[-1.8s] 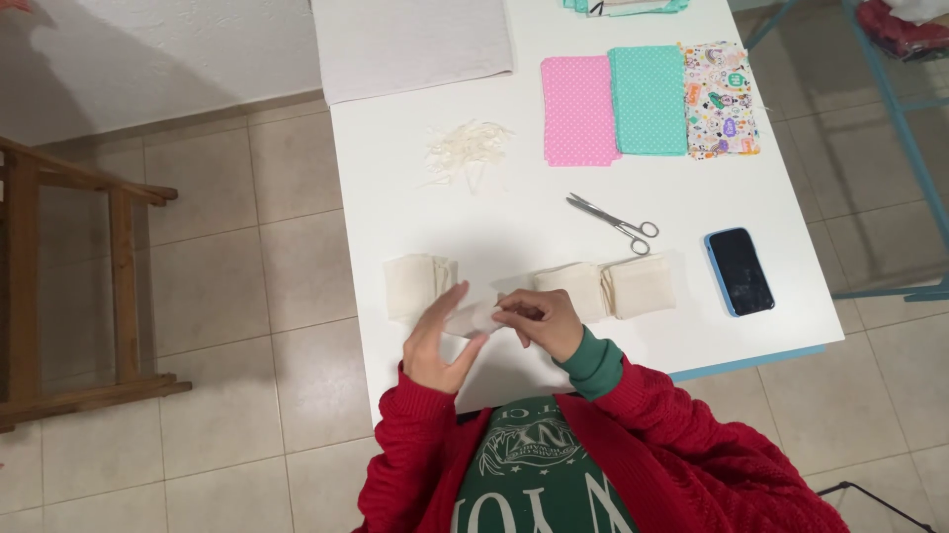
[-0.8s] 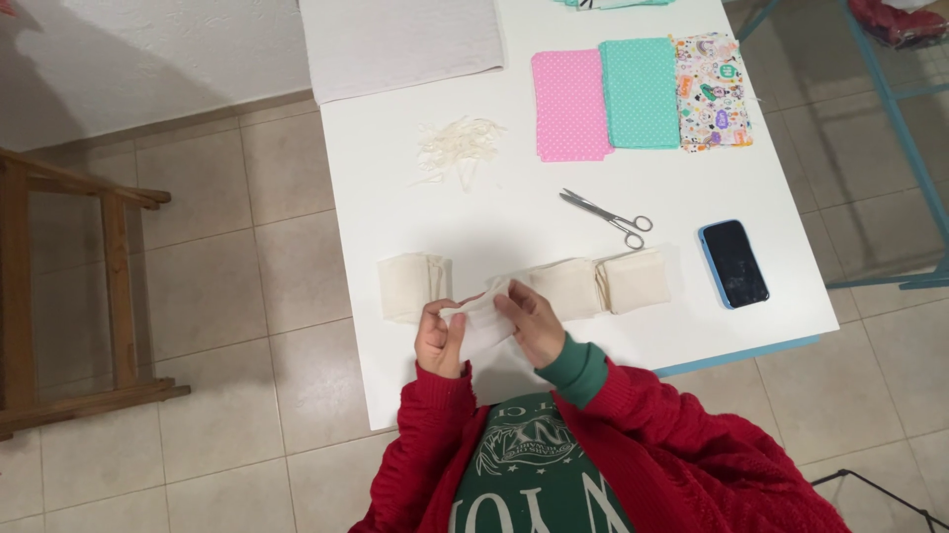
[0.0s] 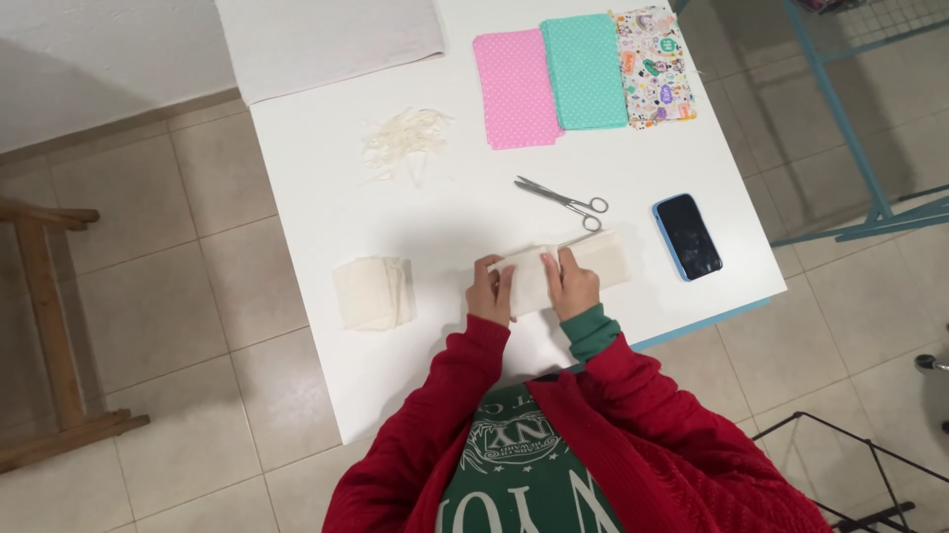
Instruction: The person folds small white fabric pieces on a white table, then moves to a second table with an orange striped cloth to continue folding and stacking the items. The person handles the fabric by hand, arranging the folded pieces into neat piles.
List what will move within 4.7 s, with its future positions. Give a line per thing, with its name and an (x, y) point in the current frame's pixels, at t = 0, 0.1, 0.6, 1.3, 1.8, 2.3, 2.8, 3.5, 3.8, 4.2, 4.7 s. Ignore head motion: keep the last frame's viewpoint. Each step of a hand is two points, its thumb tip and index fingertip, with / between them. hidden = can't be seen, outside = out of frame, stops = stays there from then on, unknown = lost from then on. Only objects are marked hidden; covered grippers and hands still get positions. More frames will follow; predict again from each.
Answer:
small white fabric piece: (363, 290) (363, 290) (363, 290) (371, 280) (409, 302) (420, 302) (440, 307) (427, 325) (433, 330) (431, 338) (439, 338)
left hand: (508, 266)/(501, 261) (510, 268)/(502, 258) (463, 278)/(451, 260) (395, 286)/(392, 281) (430, 285)/(391, 269) (426, 281)/(405, 273) (449, 316)/(438, 317) (393, 312)/(440, 317) (404, 307)/(436, 319) (385, 314)/(407, 380) (410, 299)/(414, 340)
right hand: (544, 256)/(555, 260) (541, 256)/(558, 262) (515, 283)/(514, 262) (427, 282)/(436, 262) (432, 297)/(419, 287) (420, 325)/(406, 320) (459, 289)/(438, 274) (453, 304)/(445, 296) (462, 302)/(438, 321) (468, 313)/(456, 320) (485, 338)/(462, 343)

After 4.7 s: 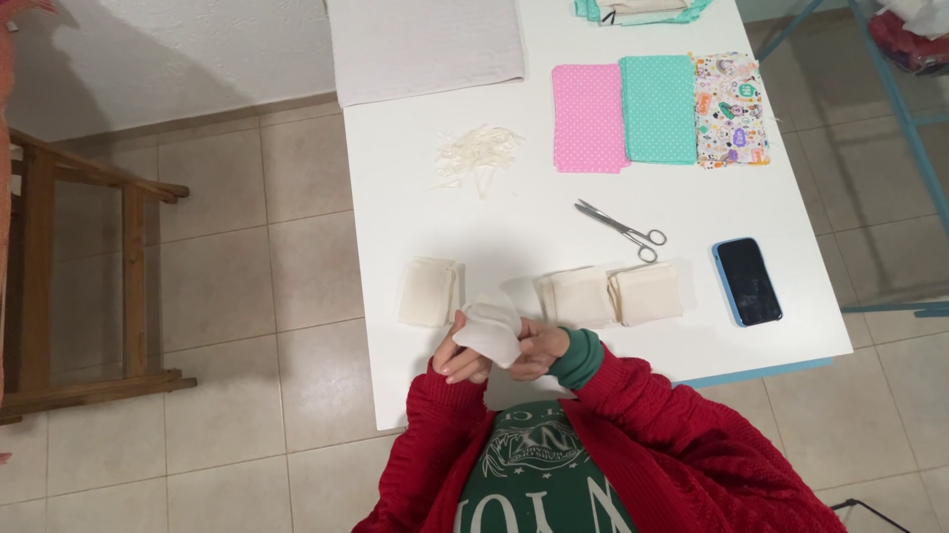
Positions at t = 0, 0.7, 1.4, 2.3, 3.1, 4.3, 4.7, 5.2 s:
small white fabric piece: (489, 332) (484, 364) (477, 335) (477, 329) (549, 308) (556, 302) (575, 301) (575, 301)
left hand: (455, 301)/(456, 339) (473, 328)/(483, 317) (493, 335)/(484, 310) (441, 316)/(449, 311) (521, 293)/(517, 293) (555, 321)/(553, 295) (479, 293)/(476, 290) (441, 294)/(435, 291)
right hand: (523, 347)/(501, 349) (512, 353)/(493, 360) (498, 317)/(491, 316) (494, 309)/(501, 286) (565, 283)/(562, 279) (556, 305)/(562, 302) (568, 242)/(564, 200) (480, 306)/(473, 287)

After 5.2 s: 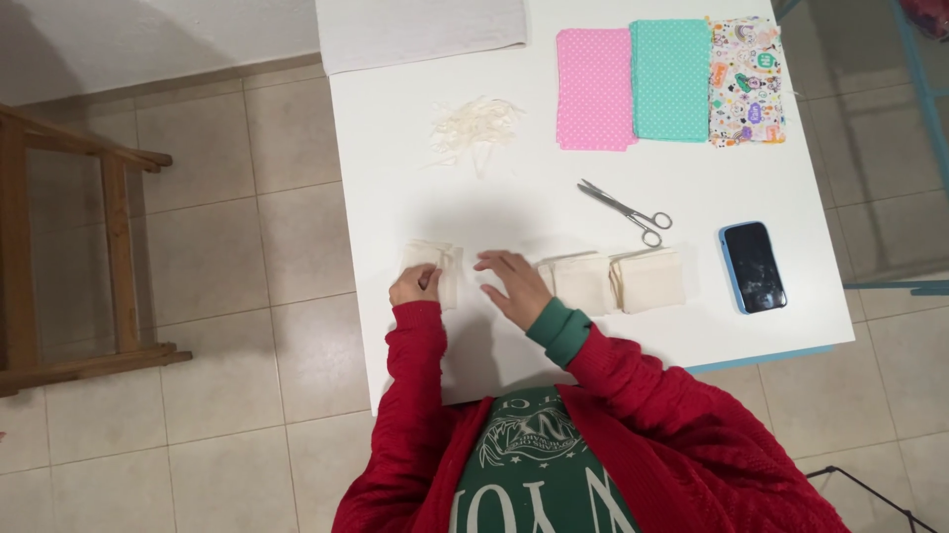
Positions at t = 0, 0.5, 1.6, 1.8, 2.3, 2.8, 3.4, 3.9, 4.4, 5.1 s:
small white fabric piece: (426, 269) (439, 278) (481, 303) (491, 306) (470, 308) (472, 316) (475, 305) (486, 318) (481, 364) (482, 322)
left hand: (440, 271)/(433, 269) (444, 279)/(438, 262) (469, 275)/(463, 276) (487, 303)/(477, 303) (437, 282)/(454, 276) (442, 277)/(466, 267) (434, 285)/(456, 273) (449, 288)/(467, 291) (473, 320)/(468, 338) (469, 308)/(462, 299)
right hand: (481, 287)/(475, 267) (466, 272)/(471, 261) (501, 289)/(482, 276) (512, 282)/(494, 269) (492, 298)/(487, 291) (497, 296)/(476, 307) (509, 303)/(482, 292) (500, 284)/(496, 300) (503, 343)/(488, 332) (492, 317)/(494, 310)

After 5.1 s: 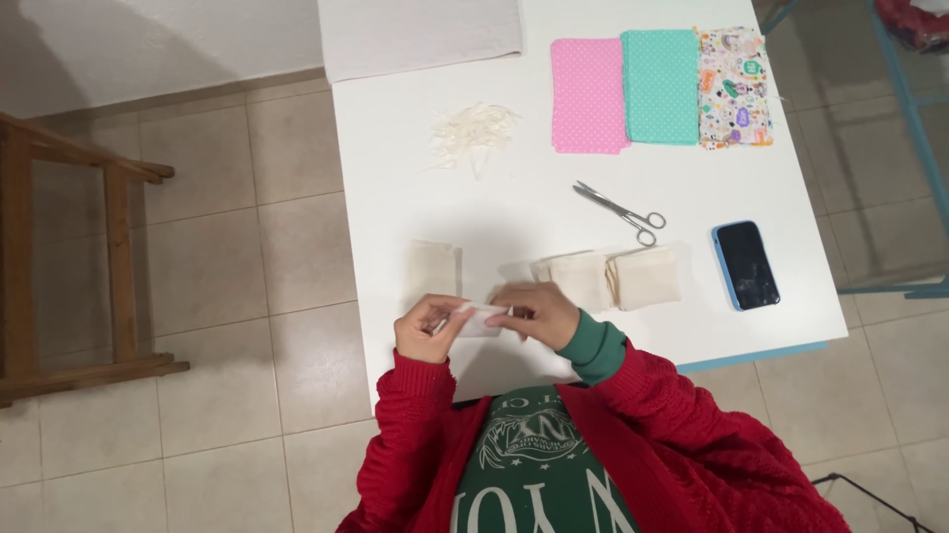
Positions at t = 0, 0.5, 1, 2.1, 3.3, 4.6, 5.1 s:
small white fabric piece: (480, 318) (526, 292) (584, 280) stops
small white fabric piece: (432, 269) (432, 269) (432, 269) (429, 269) (445, 283) (492, 301) (486, 305)
left hand: (468, 312)/(461, 304) (480, 308)/(473, 310) (540, 276)/(534, 265) (444, 277)/(439, 281) (455, 290)/(412, 261) (474, 312)/(484, 310) (444, 287)/(480, 304)
right hand: (490, 320)/(493, 314) (515, 290)/(517, 272) (581, 268)/(594, 262) (491, 286)/(494, 273) (460, 291)/(456, 284) (489, 289)/(485, 271) (515, 278)/(482, 317)

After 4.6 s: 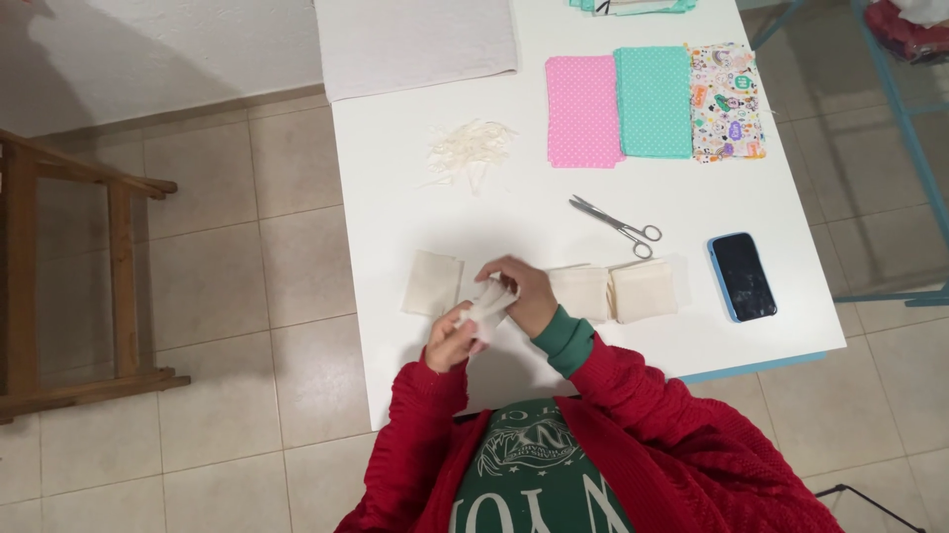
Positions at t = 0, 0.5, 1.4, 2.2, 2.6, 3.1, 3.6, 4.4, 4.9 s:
small white fabric piece: (486, 308) (480, 311) (489, 338) (483, 325) (489, 312) (488, 327) (490, 327) (586, 300) (584, 291)
left hand: (472, 319)/(482, 316) (442, 294)/(477, 310) (456, 318)/(470, 337) (474, 319)/(470, 310) (477, 309)/(449, 282) (476, 317)/(475, 309) (452, 304)/(456, 314) (555, 342)/(555, 333) (468, 286)/(448, 280)
right hand: (487, 296)/(482, 278) (513, 285)/(480, 323) (511, 297)/(526, 329) (502, 322)/(504, 309) (500, 330)/(508, 288) (499, 300)/(494, 289) (507, 299)/(506, 287) (563, 282)/(579, 276) (531, 298)/(536, 255)

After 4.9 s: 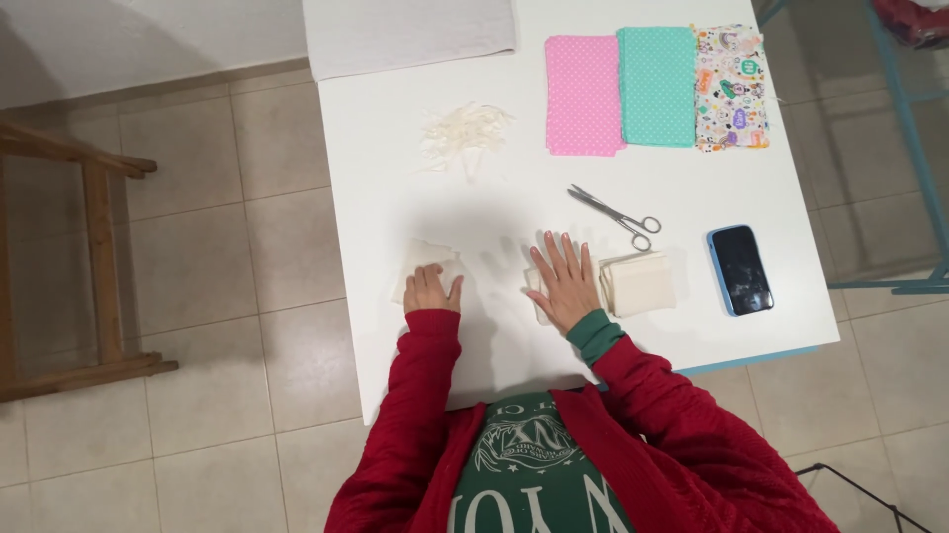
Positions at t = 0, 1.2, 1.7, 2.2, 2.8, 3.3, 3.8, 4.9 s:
small white fabric piece: (426, 268) (471, 316) (473, 328) (488, 333) (486, 328) (484, 363) (476, 353) (468, 363)
left hand: (459, 276)/(439, 270) (478, 278)/(463, 266) (465, 273)/(451, 274) (459, 313)/(468, 318) (436, 296)/(473, 305) (445, 292)/(450, 341) (487, 323)/(478, 308) (446, 293)/(459, 300)
right hand: (523, 290)/(529, 247) (481, 305)/(471, 295) (476, 318)/(473, 303) (486, 291)/(483, 276) (517, 272)/(528, 309) (527, 315)/(521, 333) (510, 303)/(495, 308) (490, 320)/(495, 304)

